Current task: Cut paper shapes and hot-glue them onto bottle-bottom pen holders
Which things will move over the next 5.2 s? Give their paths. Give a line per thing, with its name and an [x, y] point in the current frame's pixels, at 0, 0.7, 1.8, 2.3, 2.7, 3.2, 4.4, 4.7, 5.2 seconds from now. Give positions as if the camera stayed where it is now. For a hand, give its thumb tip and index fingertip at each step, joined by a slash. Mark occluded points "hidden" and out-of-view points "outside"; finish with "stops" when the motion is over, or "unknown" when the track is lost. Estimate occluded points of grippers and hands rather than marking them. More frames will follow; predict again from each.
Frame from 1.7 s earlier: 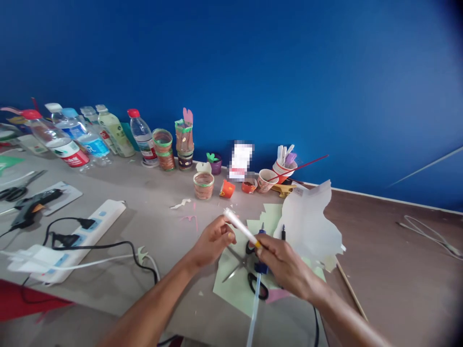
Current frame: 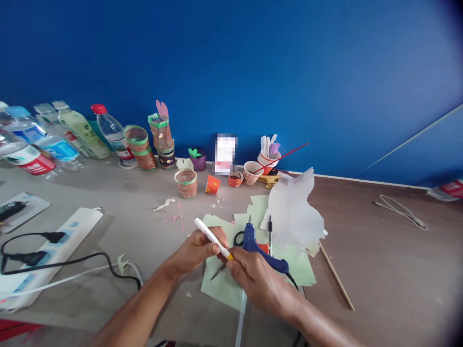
white marker with yellow band: [215, 240] [215, 239] [212, 236] [215, 235] [206, 225] [194, 210] [235, 224] [236, 224] [236, 229]
left hand: [220, 248]/[227, 249] [225, 252]/[233, 253] [225, 248]/[231, 248] [222, 248]/[232, 252] [201, 228]/[209, 230] [196, 212]/[203, 214] [224, 236]/[230, 238] [225, 237]/[230, 240] [226, 240]/[228, 246]
right hand: [230, 261]/[236, 274] [228, 256]/[234, 269] [228, 248]/[241, 271] [230, 249]/[232, 257] [229, 242]/[231, 261] [251, 230]/[238, 215] [249, 218]/[245, 219] [246, 219]/[243, 221] [248, 222]/[244, 227]

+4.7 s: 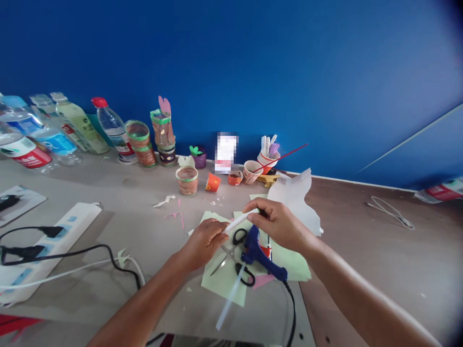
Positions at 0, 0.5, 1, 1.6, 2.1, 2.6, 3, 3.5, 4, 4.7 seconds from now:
white marker with yellow band: [237, 221] [238, 225] [235, 223] [206, 205] [208, 205] [196, 207] [216, 214] [226, 221] [231, 228] [287, 234]
white cut paper sheet: [295, 200] [295, 200] [295, 200] [295, 200] [332, 200] [272, 208] [235, 218] [244, 224] [246, 222] [236, 216]
left hand: [226, 234]/[231, 236] [227, 236]/[229, 242] [225, 233]/[226, 242] [209, 214]/[218, 212] [212, 215]/[220, 215] [199, 215]/[210, 218] [215, 224]/[223, 225] [228, 229]/[231, 236] [233, 236]/[230, 246] [225, 227]/[229, 231]
right hand: [248, 215]/[245, 218] [250, 218]/[246, 223] [244, 215]/[240, 220] [307, 217]/[311, 215] [367, 218]/[365, 214] [307, 213]/[303, 208] [262, 215]/[255, 213] [275, 225]/[271, 210] [242, 245]/[236, 243] [288, 219]/[283, 227]

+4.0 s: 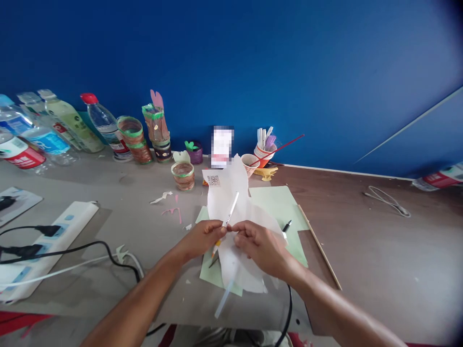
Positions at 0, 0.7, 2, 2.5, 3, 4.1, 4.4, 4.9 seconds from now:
white marker with yellow band: [227, 222] [282, 225] [269, 258] [282, 256] [226, 256] [278, 235] [284, 225] [246, 256]
white cut paper sheet: [239, 214] [229, 208] [198, 179] [194, 178] [188, 178] [210, 192] [215, 196] [217, 195]
blue hot glue gun: [254, 245] [254, 245] [262, 241] [270, 240] [272, 234] stops
left hand: [229, 229]/[227, 239] [221, 220]/[226, 225] [199, 202]/[204, 198] [196, 201]/[203, 197] [190, 199]/[198, 195] [208, 208]/[213, 205] [211, 210]/[215, 208] [213, 214]/[217, 212]
right hand: [238, 237]/[232, 236] [282, 210]/[278, 218] [280, 267]/[276, 272] [293, 267]/[289, 270] [240, 262]/[235, 263] [279, 241]/[270, 244] [276, 223]/[274, 224] [238, 249]/[225, 242]

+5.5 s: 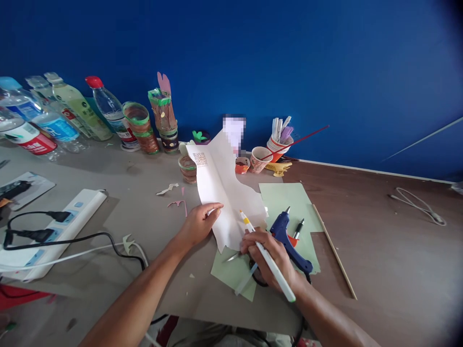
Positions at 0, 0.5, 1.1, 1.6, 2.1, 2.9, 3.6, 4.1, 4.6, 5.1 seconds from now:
white marker with yellow band: [268, 257] [279, 243] [271, 246] [269, 246] [271, 255] [258, 259] stops
left hand: [218, 209]/[223, 207] [219, 213]/[223, 206] [219, 213]/[223, 207] [219, 214]/[223, 206] [218, 214]/[223, 206] [217, 215]/[217, 193] stops
right hand: [252, 246]/[244, 244] [254, 239]/[251, 241] [247, 242]/[244, 245] [246, 243]/[245, 249] [247, 246]/[241, 244] [237, 253]/[229, 249] [237, 254]/[229, 250] [236, 253]/[228, 251] [235, 257]/[228, 257] [237, 252]/[228, 250]

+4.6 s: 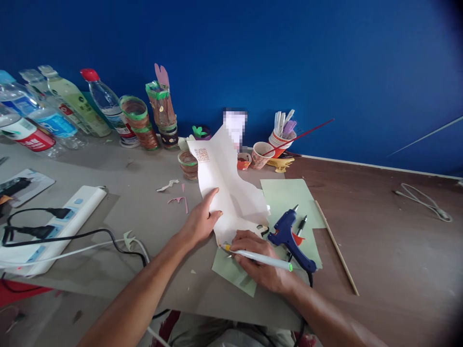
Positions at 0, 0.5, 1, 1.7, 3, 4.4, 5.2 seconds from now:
white marker with yellow band: [258, 257] [258, 256] [264, 253] [263, 254] [262, 253] [266, 253] [295, 239]
white cut paper sheet: [228, 188] [228, 188] [228, 188] [227, 187] [227, 187] [227, 187] [221, 180]
right hand: [237, 253]/[229, 253] [239, 249]/[230, 247] [241, 248]/[234, 247] [241, 248]/[234, 247] [242, 248]/[235, 250] [243, 248]/[237, 248] [280, 226]/[285, 208]

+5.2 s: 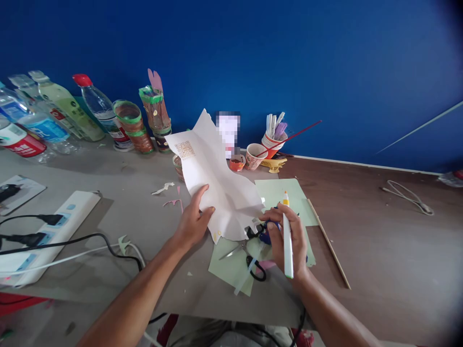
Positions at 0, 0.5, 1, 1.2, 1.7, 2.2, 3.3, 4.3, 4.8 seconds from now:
white marker with yellow band: [287, 236] [296, 230] [264, 209] [260, 207] [250, 214] [254, 204] [251, 221] [242, 215] [245, 219]
white cut paper sheet: [216, 181] [205, 173] [202, 174] [200, 174] [201, 174] [203, 176] [219, 188] [222, 179] [222, 179]
left hand: [211, 206]/[206, 186] [205, 202]/[192, 178] [203, 201]/[191, 178] [202, 201]/[190, 178] [202, 200]/[190, 178] [203, 200]/[194, 179] [211, 212]/[218, 204] [236, 236]/[239, 240] [233, 247]/[238, 243]
right hand: [273, 224]/[277, 207] [282, 222]/[280, 201] [271, 208]/[260, 197] [265, 209]/[259, 203] [258, 213]/[260, 217] [263, 206]/[259, 209] [259, 222]/[245, 215] [247, 224]/[237, 217] [243, 230]/[238, 216]

